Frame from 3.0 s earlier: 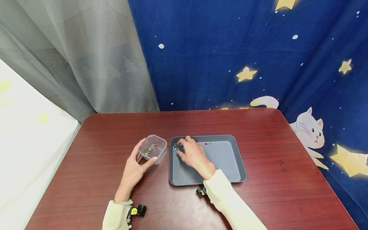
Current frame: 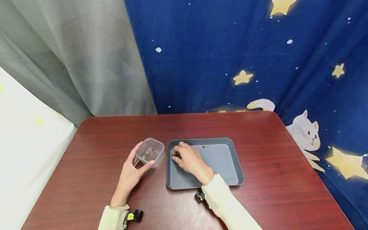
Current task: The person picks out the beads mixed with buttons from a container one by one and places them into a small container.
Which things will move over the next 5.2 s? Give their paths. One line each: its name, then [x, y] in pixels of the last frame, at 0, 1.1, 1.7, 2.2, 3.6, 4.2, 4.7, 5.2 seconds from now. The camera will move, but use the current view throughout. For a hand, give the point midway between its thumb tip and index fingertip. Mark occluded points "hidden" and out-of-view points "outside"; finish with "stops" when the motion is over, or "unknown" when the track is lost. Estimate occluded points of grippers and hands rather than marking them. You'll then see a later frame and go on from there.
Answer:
small green bead: [171, 155] [170, 149] [167, 148] [165, 148] [160, 148] stops
right hand: [169, 158] [166, 151] [164, 150] [161, 150] [157, 150] stops

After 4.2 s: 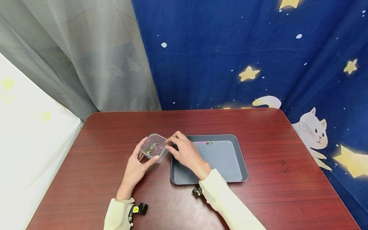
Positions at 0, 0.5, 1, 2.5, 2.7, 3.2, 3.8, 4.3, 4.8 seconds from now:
right hand: [162, 146] [162, 146] [163, 146] [173, 144] [172, 145] [172, 148] [172, 149] [174, 150] [175, 152]

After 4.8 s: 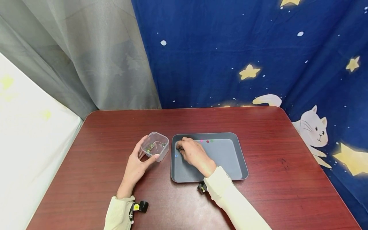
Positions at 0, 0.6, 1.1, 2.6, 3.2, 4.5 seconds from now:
small green bead: [178, 149] [179, 149] [177, 148] [173, 141] [170, 141] [165, 142]
right hand: [175, 150] [175, 151] [174, 149] [170, 143] [167, 142] [161, 143]

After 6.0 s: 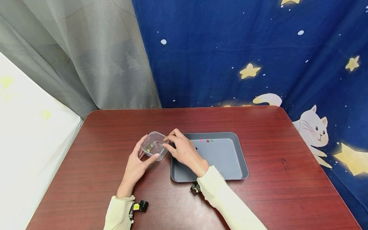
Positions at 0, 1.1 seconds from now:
right hand: [160, 144] [174, 142]

